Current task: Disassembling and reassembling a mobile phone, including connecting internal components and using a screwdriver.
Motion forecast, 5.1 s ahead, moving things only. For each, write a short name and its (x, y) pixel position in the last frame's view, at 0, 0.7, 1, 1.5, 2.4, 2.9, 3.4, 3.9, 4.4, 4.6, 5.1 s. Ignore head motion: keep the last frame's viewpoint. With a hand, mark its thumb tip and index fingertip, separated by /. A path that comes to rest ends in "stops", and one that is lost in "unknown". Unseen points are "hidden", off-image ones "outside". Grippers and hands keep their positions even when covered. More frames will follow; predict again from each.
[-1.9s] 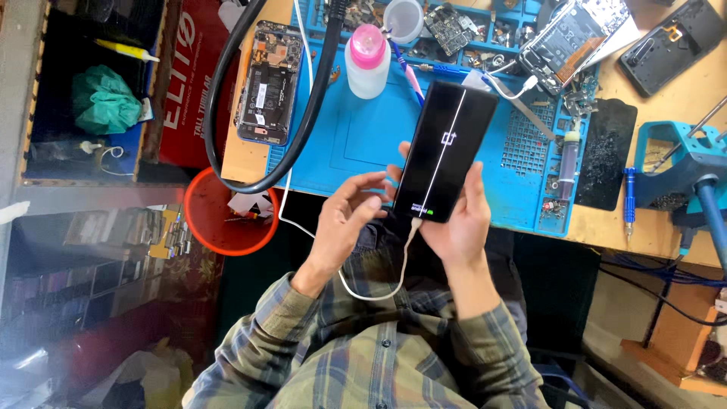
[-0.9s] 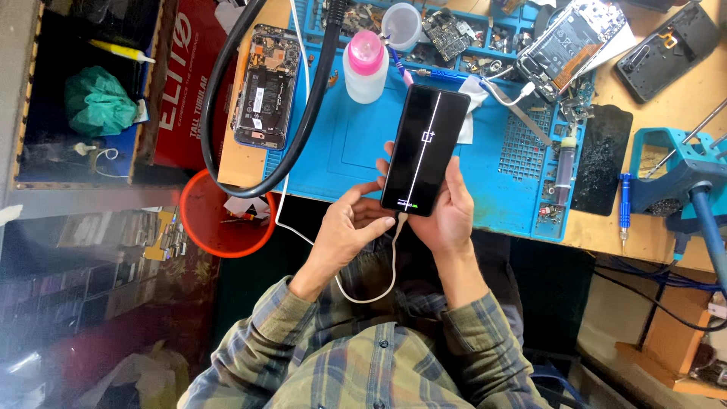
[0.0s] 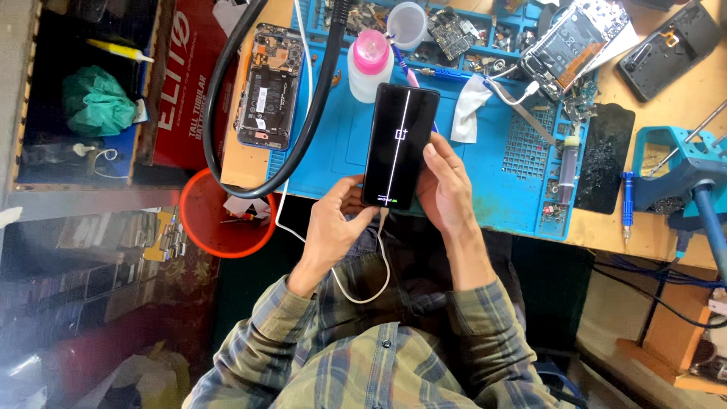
black OnePlus phone: (400, 147) (382, 166) (378, 166) (379, 168) (393, 155) (394, 154) (399, 152) (399, 152) (399, 152) (406, 145) (407, 153)
black motherboard cover plate: hidden hidden hidden hidden hidden hidden hidden (388, 207) (449, 189) (463, 184) (477, 185)
pink and blue toothbrush: (409, 75) (409, 75) (409, 75) (401, 96) stops
left hand: (376, 208)/(371, 175) (353, 182)/(360, 167) (356, 186)/(356, 170) (360, 188)/(359, 170) (377, 221)/(373, 189) (204, 387)/(194, 318) (161, 362)/(160, 313) (366, 186)/(381, 194) (427, 176)/(398, 130) (422, 172)/(397, 111) (419, 184)/(410, 128)
right hand: (429, 149)/(412, 128) (410, 169)/(394, 152) (427, 143)/(415, 128) (412, 128)/(417, 116) (407, 171)/(426, 139) (409, 163)/(427, 135) (460, 172)/(476, 143) (400, 215)/(404, 195) (472, 204)/(477, 179) (476, 210)/(496, 172) (493, 207)/(514, 170)

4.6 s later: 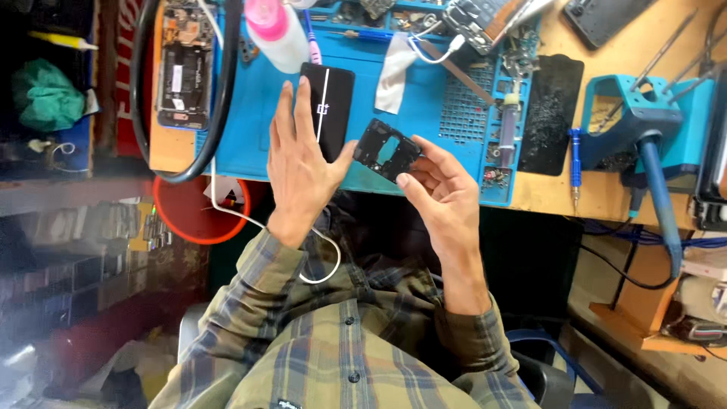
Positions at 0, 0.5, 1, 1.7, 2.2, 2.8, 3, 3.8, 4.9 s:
black OnePlus phone: (326, 114) (325, 122) (323, 176) (324, 191) (319, 196) (324, 198) (327, 197) (316, 202) (315, 217)
long white charging cable: (315, 281) (315, 281) (324, 278) (322, 280) (321, 282) (327, 283) (328, 283) (326, 285) (325, 292)
black motherboard cover plate: (387, 151) (403, 151) (414, 144) (329, 159) (323, 172) (325, 172) (327, 171) (317, 173) (317, 187)
left hand: (349, 141)/(302, 77) (343, 154)/(317, 94) (296, 177)/(327, 146) (308, 188)/(324, 152) (305, 183)/(322, 155) (329, 198)/(327, 159) (332, 201)/(326, 161) (308, 179)/(320, 170) (296, 168)/(316, 189)
right hand: (402, 178)/(422, 136) (420, 174)/(440, 132) (437, 156)/(452, 131) (350, 161)/(366, 137) (349, 173)/(372, 159) (334, 200)/(343, 152) (339, 192)/(346, 153) (337, 192)/(333, 164) (336, 172)/(337, 164)

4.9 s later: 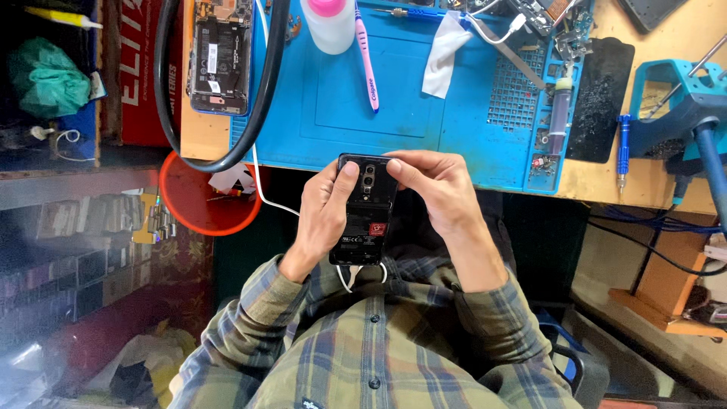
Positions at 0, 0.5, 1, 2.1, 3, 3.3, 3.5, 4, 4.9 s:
black OnePlus phone: (363, 210) (351, 214) (343, 208) (341, 201) stops
long white charging cable: (361, 286) (347, 291) (356, 274) (356, 259) (355, 258) (354, 257) (353, 257) (354, 257) (359, 255)
black motherboard cover plate: (368, 178) (353, 178) (344, 170) (344, 168) (343, 166) stops
blue precision screwdriver: (421, 15) (421, 15) hidden (415, 165) (391, 158) (375, 147) (385, 147) (453, 19) (411, 33)
left hand: (351, 159)/(369, 181) (336, 160)/(339, 178) (331, 147)/(300, 181) (330, 148)/(331, 173) (330, 148)/(332, 170) (330, 144)/(312, 177) (329, 143)/(307, 176) stops
right hand: (387, 163)/(385, 154) (375, 160)/(369, 158) (418, 21)/(411, 11) (421, 168)/(420, 164) (402, 158)/(413, 167) (375, 140)/(420, 161) (376, 155)/(398, 144) (451, 23)/(456, 17) (617, 162)/(631, 150)

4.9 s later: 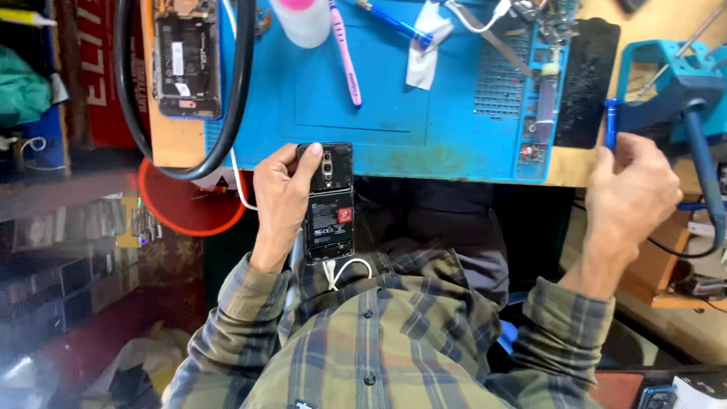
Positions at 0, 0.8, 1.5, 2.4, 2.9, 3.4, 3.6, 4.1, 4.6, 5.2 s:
black OnePlus phone: (328, 202) (327, 204) (328, 205) (327, 205) (331, 210) (361, 186) (355, 187) (317, 169) (310, 160) (304, 156)
long white charging cable: (350, 261) (344, 266) (345, 268) (346, 272) (348, 280) (352, 279) (348, 270) (337, 285) (340, 281) (341, 274)
black motherboard cover plate: (328, 166) (328, 168) (327, 168) (323, 168) (329, 170) (367, 147) (361, 148) hidden hidden hidden
blue precision screwdriver: (610, 131) (403, 157) (377, 146) (375, 144) (402, 174) (429, 168) (420, 170) (456, 160) (395, 217) (470, 134)
left hand: (316, 145)/(286, 180) (315, 148)/(314, 172) (315, 147)/(313, 176) (310, 147)/(307, 178) (312, 152)/(316, 171) (346, 172)/(354, 178) (340, 170)/(349, 168) (293, 167)/(346, 144) (258, 140)/(335, 127) (251, 137)/(336, 140)
right hand: (606, 150)/(619, 138) (392, 161)/(423, 157) (369, 152)/(376, 132) (356, 147)/(387, 140) (378, 174)/(373, 189) (387, 166)/(386, 180) (380, 169)/(379, 181) (427, 156)/(392, 169) (348, 228)/(347, 209) (451, 133)/(435, 145)

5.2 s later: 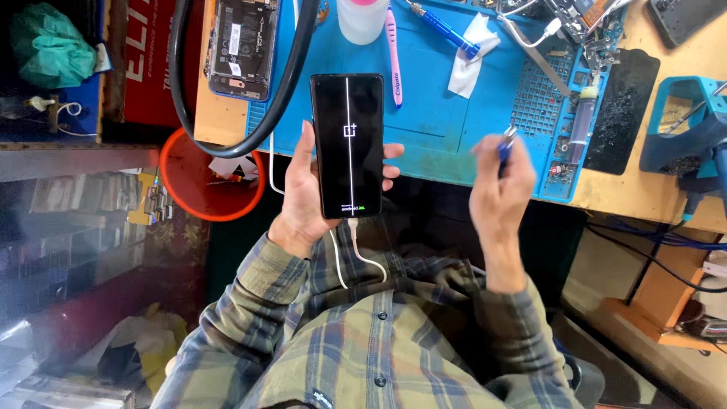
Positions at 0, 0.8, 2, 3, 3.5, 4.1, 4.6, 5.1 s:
black OnePlus phone: (349, 145) (353, 148) (346, 147) (406, 146) (534, 116) (541, 123) stops
long white charging cable: (370, 265) (368, 262) (368, 253) (388, 291) (449, 270) (459, 263) stops
blue precision screwdriver: (505, 145) (477, 143) (439, 85) stops
POCO phone with open back: (582, 15) (582, 15) (582, 15) (582, 15) outside outside outside outside
left hand: (302, 120)/(381, 134) (307, 121)/(379, 136) (303, 122)/(376, 136) (378, 132)/(417, 127) outside (590, 20)/outside outside outside
right hand: (492, 139)/(472, 151) (464, 127)/(464, 136) (446, 88)/(441, 78) (453, 153)/(421, 149) (565, 142)/(540, 109) (569, 150)/(551, 118) stops

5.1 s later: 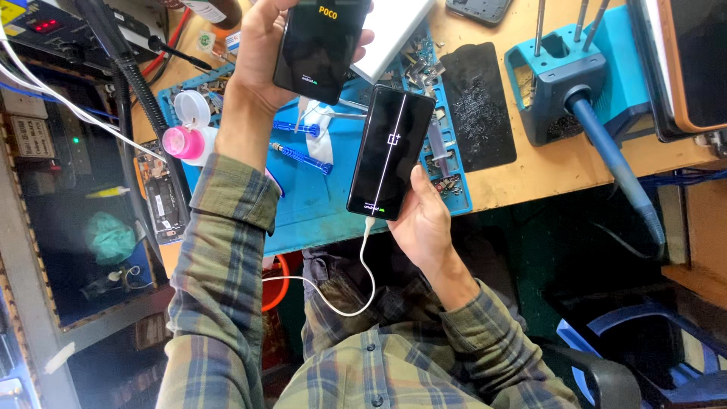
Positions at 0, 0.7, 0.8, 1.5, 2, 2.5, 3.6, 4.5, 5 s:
black OnePlus phone: (390, 153) (380, 156) (373, 165) (340, 178) stops
long white charging cable: (349, 314) (347, 319) (349, 322) (335, 323) (349, 298) stops
POCO phone with open back: (321, 43) (292, 59) (275, 65) (259, 68) (269, 65) (275, 60) (288, 55) stops
left hand: outside (245, 18)/(308, 3) (224, 40)/(287, 13) (193, 50)/(256, 13) (205, 46)/(267, 14) (224, 49)/(280, 31) (247, 44)/(263, 28) (258, 55)/(275, 46) (252, 56)/(273, 46)
right hand: (415, 167)/(393, 148) (404, 174)/(382, 153) (397, 178)/(374, 167) (350, 185)/(353, 153) (326, 91)/(338, 101) (267, 7)/(280, 47) (292, 31)/outside (285, 28)/outside (285, 27)/outside

